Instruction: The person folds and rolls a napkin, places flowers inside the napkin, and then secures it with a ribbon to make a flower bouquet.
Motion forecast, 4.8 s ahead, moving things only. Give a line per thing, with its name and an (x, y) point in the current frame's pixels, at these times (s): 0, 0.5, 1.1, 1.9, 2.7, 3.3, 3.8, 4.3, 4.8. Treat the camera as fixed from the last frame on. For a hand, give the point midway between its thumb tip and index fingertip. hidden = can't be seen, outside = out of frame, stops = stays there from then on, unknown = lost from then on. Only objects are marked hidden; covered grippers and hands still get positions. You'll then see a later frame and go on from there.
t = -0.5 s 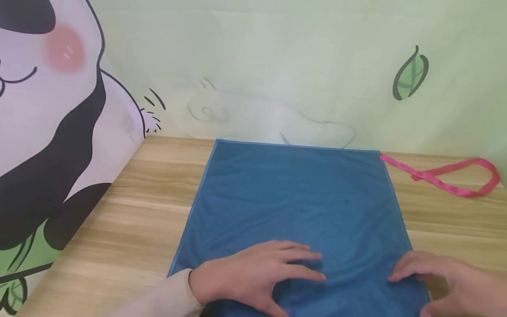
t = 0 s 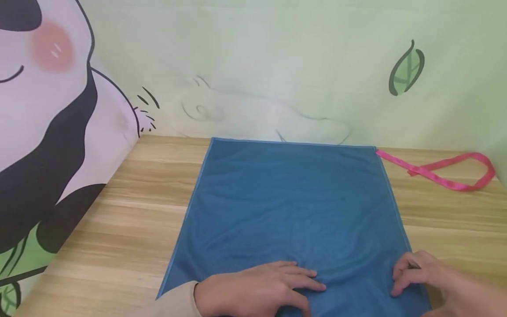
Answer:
blue cloth napkin: (292, 226) (292, 226) (292, 225) (292, 225) (291, 224) (287, 220) (280, 218) (274, 215) (270, 217)
left hand: (295, 313) (292, 314) (290, 300) (287, 282) (285, 281) (277, 260) (258, 253) (246, 241) (237, 244)
right hand: (388, 297) (387, 296) (382, 274) (375, 284) (378, 266) (360, 201) (337, 179) (323, 164) (314, 159)

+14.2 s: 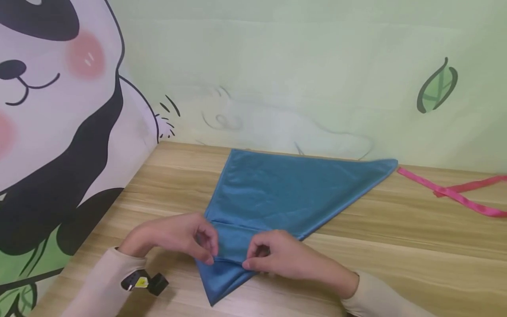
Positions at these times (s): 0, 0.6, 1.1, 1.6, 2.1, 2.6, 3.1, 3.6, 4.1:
left hand: (213, 252) (208, 251) (205, 255) (205, 256) (202, 265) (198, 269) (201, 261) (210, 242) (215, 239)
right hand: (244, 258) (234, 258) (233, 261) (234, 266) (234, 271) (235, 269) stops

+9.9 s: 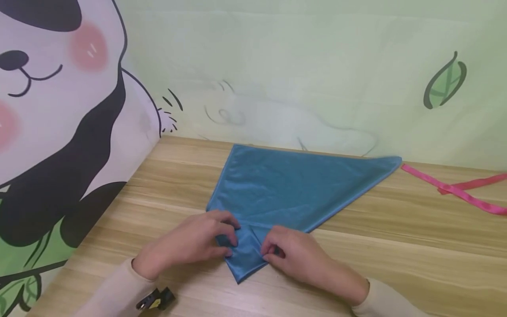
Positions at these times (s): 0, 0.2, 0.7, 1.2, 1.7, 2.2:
left hand: (232, 243) (231, 244) (232, 249) (231, 252) (236, 239) (230, 223)
right hand: (260, 247) (259, 249) (254, 251) (243, 262) (246, 252) (258, 246)

